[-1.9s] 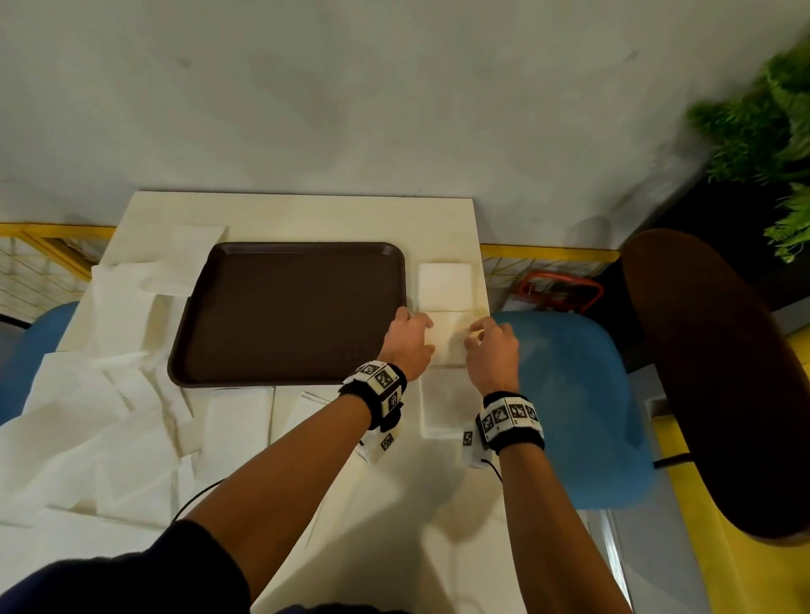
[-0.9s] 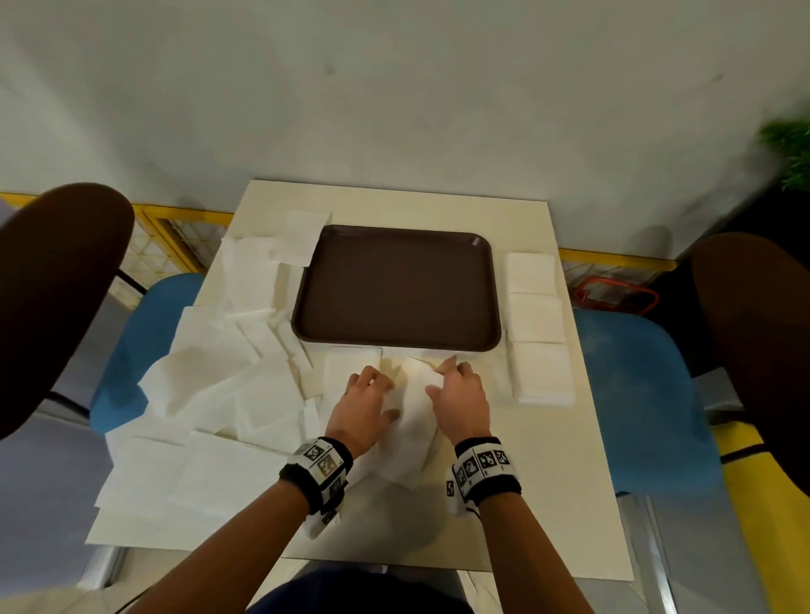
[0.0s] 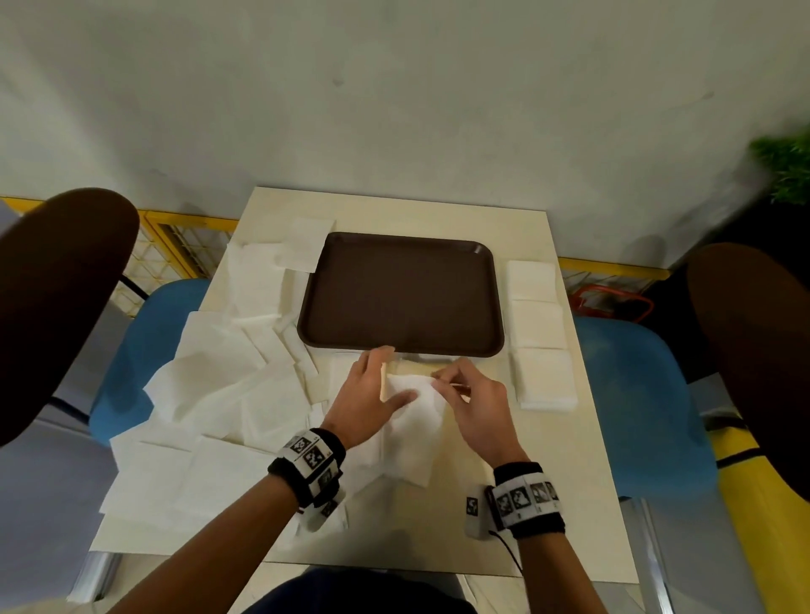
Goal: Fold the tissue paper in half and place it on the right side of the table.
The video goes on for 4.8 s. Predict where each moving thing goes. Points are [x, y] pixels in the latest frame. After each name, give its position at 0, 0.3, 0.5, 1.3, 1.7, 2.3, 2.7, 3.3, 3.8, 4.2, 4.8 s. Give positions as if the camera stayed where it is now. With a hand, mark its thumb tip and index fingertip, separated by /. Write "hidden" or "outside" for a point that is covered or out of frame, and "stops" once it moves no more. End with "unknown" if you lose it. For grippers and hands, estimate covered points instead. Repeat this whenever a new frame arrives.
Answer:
white tissue paper: [413, 420] [421, 369] [420, 348] [406, 378] [408, 382] [435, 390] [497, 370] [551, 368] [543, 372] stops
white tissue paper: hidden [411, 447] [411, 447] [411, 447] [411, 447] [411, 447] [411, 447] [411, 447] [411, 447] [411, 447] [412, 405]
left hand: [417, 391]/[391, 349] [423, 379]/[424, 369] [403, 344]/[419, 353] [366, 342]/[391, 353] [391, 345]/[392, 340] [431, 342]/[427, 351] [477, 321]/[471, 335] [530, 356]/[520, 342] [524, 361]/[520, 348] [429, 364]/[431, 364] [414, 388]/[412, 356]
right hand: [438, 380]/[443, 386] [469, 333]/[478, 335] [440, 343]/[454, 330] [446, 359]/[430, 355] [455, 355]/[435, 349] [443, 353]/[446, 367] [528, 346]/[542, 370] [570, 363]/[585, 369] [561, 380]/[574, 375] [495, 377]/[505, 377] [415, 386]/[421, 374]

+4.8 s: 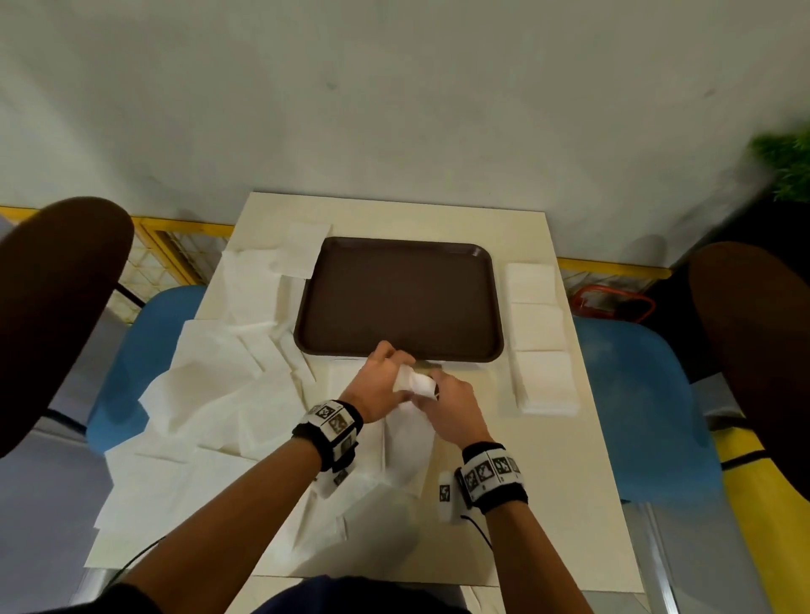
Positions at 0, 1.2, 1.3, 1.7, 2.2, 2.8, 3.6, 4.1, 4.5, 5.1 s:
white tissue paper: [411, 411] [438, 388] [439, 386] [432, 398] [421, 396] [422, 387] [413, 398] [421, 401] [435, 402] [493, 367]
left hand: [412, 395]/[411, 362] [429, 384]/[439, 330] [417, 368]/[435, 344] [416, 390]/[436, 384] [401, 379]/[423, 376] [389, 347]/[419, 365] [404, 357]/[408, 365] [416, 351]/[411, 364] [447, 338]/[436, 354] [503, 314]/[494, 326]
right hand: [413, 393]/[420, 381] [463, 358]/[451, 361] [459, 358]/[465, 352] [449, 367]/[475, 362] [435, 376]/[456, 380] [442, 365]/[457, 372] [423, 384]/[435, 365] [432, 360]/[432, 379] [451, 353]/[451, 375] [501, 341]/[494, 347]

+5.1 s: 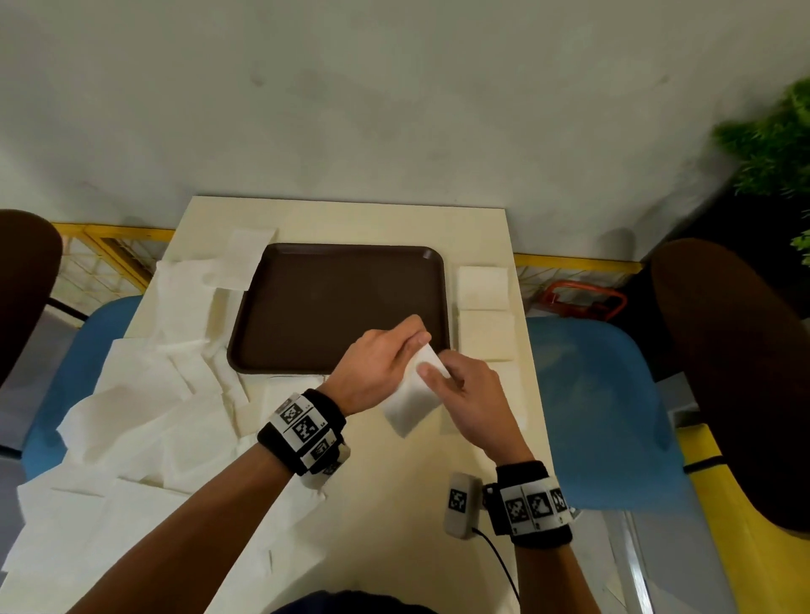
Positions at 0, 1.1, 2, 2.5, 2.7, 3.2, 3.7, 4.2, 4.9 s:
white tissue paper: [414, 392] [483, 286] [476, 289] stops
white tissue paper: [286, 392] [286, 392] [286, 392] [284, 427] [286, 426] [285, 417] [223, 424] [198, 424] [218, 422]
white tissue paper: hidden hidden hidden hidden hidden hidden [135, 459] [94, 474] [120, 483]
left hand: [423, 335]/[416, 348] [461, 289]/[453, 272] [284, 382]/[282, 387] [262, 451]/[254, 437] [259, 452]/[257, 429] [257, 435]/[253, 418] [160, 424]/[164, 434] [171, 428]/[166, 419] [181, 446]/[189, 441]
right hand: [423, 364]/[420, 368] [505, 286]/[510, 291] [366, 379]/[369, 385] [280, 452]/[312, 430] [284, 453]/[313, 433] [270, 442]/[301, 427] [242, 430]/[249, 431] [192, 441]/[188, 445] [196, 444]/[193, 449]

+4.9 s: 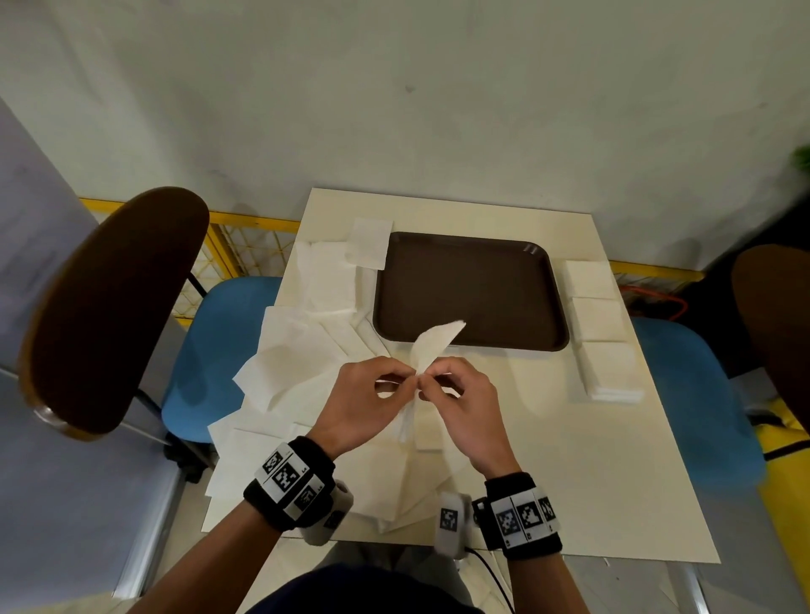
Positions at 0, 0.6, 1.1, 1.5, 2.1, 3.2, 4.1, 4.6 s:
white tissue paper: [423, 367] [395, 360] [406, 365] [412, 351] [412, 355] [418, 373] [592, 384] [754, 410]
white tissue paper: [418, 390] [443, 407] [431, 436] stops
left hand: [414, 379]/[417, 376] [365, 358]/[369, 371] [366, 361]/[368, 336] [381, 348]/[403, 342] [385, 341]/[407, 342] [410, 340]/[414, 365] [477, 348]/[467, 372] [544, 366]/[542, 388]
right hand: [422, 379]/[423, 382] [463, 410]/[470, 406] [424, 354]/[449, 335] [422, 343]/[429, 325] [425, 344]/[435, 331] [418, 341]/[429, 355] [496, 360]/[516, 389] [583, 371]/[596, 405]

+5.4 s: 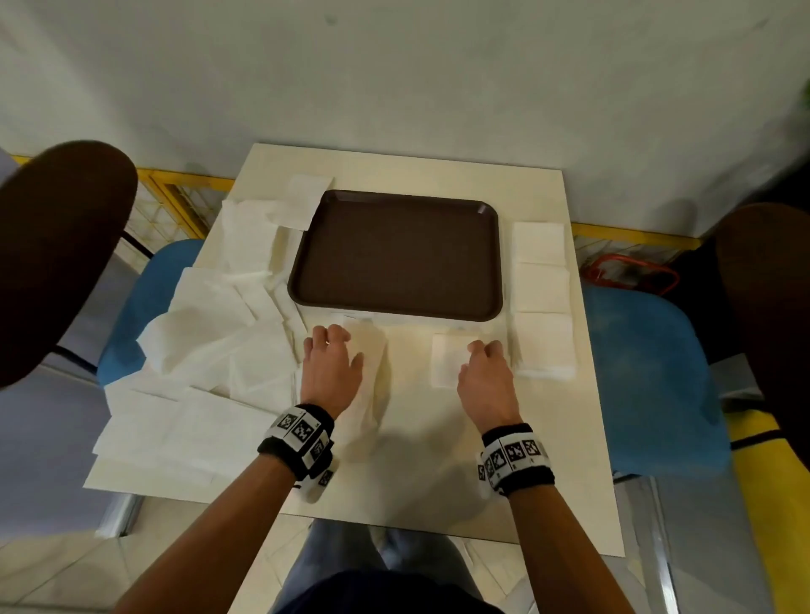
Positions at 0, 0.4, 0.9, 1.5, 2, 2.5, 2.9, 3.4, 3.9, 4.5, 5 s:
white tissue paper: [354, 377] [350, 372] [358, 375] [369, 340] [372, 340] [394, 345] [397, 341] [399, 334] [397, 328] [408, 333] [421, 357]
left hand: [358, 360]/[346, 343] [354, 366]/[330, 341] [349, 360]/[334, 347] [353, 321]/[359, 322] [364, 327]/[353, 294] [377, 339]/[382, 311] [382, 328]/[395, 312] [373, 313]/[397, 304] [371, 291]/[401, 305] [410, 323]/[404, 312] [421, 336]/[423, 341]
right hand: [471, 368]/[472, 348] [469, 369]/[472, 355] [410, 358]/[415, 353] [398, 324]/[377, 330] [401, 322]/[414, 308] [424, 314]/[413, 309] [417, 318]/[418, 311] [418, 323]/[421, 316] [412, 321]/[417, 312] [424, 319]/[442, 300] [432, 342]/[437, 355]

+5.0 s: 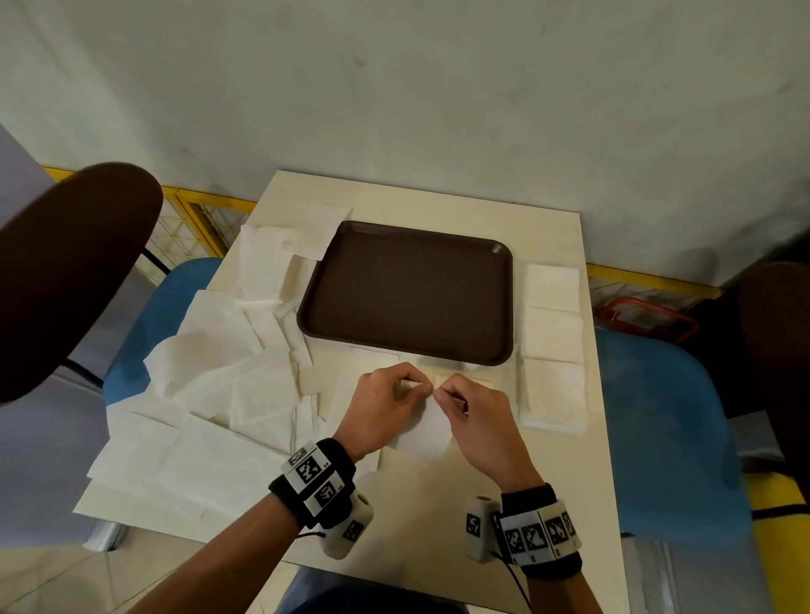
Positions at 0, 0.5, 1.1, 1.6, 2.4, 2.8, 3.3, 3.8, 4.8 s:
white tissue paper: [424, 418] [463, 399] [491, 391] [482, 393] [445, 427] stops
white tissue paper: [339, 392] [339, 392] [339, 392] [339, 392] [361, 407] [371, 384] [394, 392] [407, 385] [413, 380]
left hand: [427, 383]/[428, 388] [436, 379]/[429, 386] [449, 379]/[444, 374] [449, 377]/[447, 373] [360, 386]/[342, 363] [378, 368]/[372, 358] [348, 370]/[375, 350] [402, 375]/[411, 354] [383, 334]/[420, 349]
right hand: [437, 390]/[442, 404] [488, 381]/[494, 398] [491, 398]/[489, 405] [477, 418]/[488, 400] [384, 386]/[388, 370] [382, 389]/[403, 361] [431, 384]/[438, 372] [443, 366]/[448, 349] [424, 372]/[439, 360]

